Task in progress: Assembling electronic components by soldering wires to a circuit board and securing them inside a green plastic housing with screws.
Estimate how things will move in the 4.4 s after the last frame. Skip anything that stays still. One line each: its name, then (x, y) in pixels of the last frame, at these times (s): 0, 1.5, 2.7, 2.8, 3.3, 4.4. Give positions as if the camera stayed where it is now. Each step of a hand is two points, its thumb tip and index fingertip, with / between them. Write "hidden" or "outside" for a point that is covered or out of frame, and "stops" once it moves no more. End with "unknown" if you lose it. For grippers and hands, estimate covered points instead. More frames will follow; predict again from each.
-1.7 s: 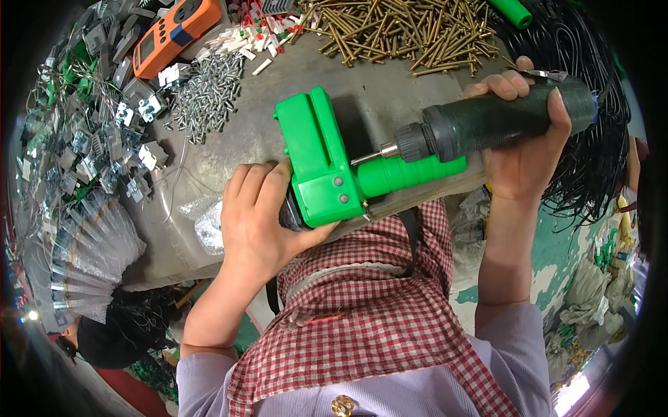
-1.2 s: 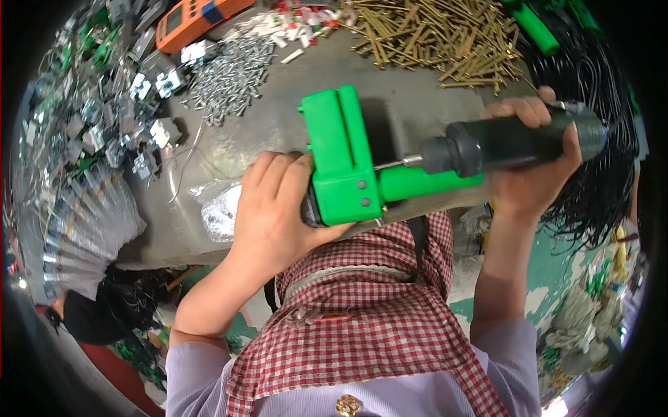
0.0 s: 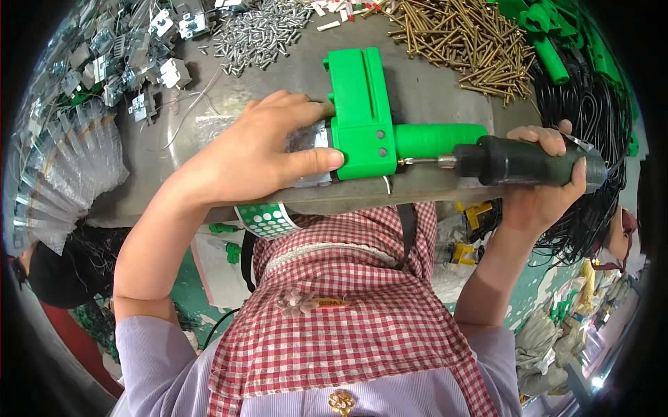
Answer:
black electric screwdriver: (522, 163) hidden (615, 116) stops
green plastic housing with metal plate: (364, 133) (376, 130) (376, 130) (387, 128) (344, 135) (342, 142)
left hand: (336, 165)/(325, 108) (234, 185)/(229, 175) (244, 226)/(234, 217) (278, 199)/(255, 142) (275, 173)/(259, 142) (336, 180)/(328, 128)

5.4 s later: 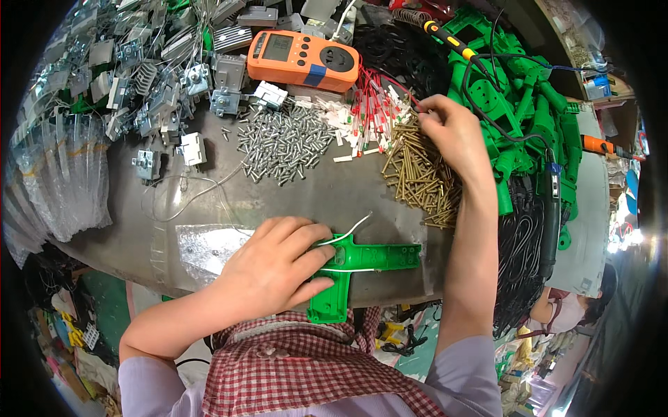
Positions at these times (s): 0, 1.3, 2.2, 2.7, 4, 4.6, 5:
green plastic housing with metal plate: hidden (337, 271) (335, 262) (329, 270) (328, 289) (340, 280) (316, 323)
red-wired indicator light: (411, 99) (353, 297) (402, 242) (349, 246) (361, 249) (331, 307) (264, 379)
right hand: (422, 118)/(423, 110) (386, 286)/(386, 275) (380, 247)/(383, 234) (349, 249)/(358, 241) (351, 263)/(362, 260) (419, 286)/(425, 277) (364, 344)/(371, 349)

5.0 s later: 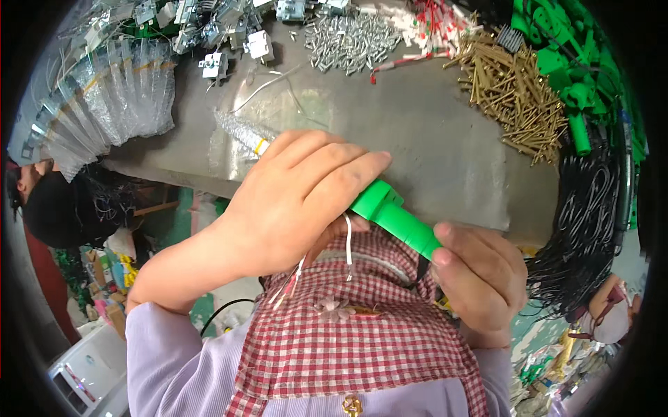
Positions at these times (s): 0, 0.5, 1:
left hand: (371, 225)/(379, 159) (343, 218)/(373, 157) (334, 197)/(369, 155)
right hand: (430, 252)/(437, 251) (402, 287)/(409, 284) (398, 278)/(408, 274)

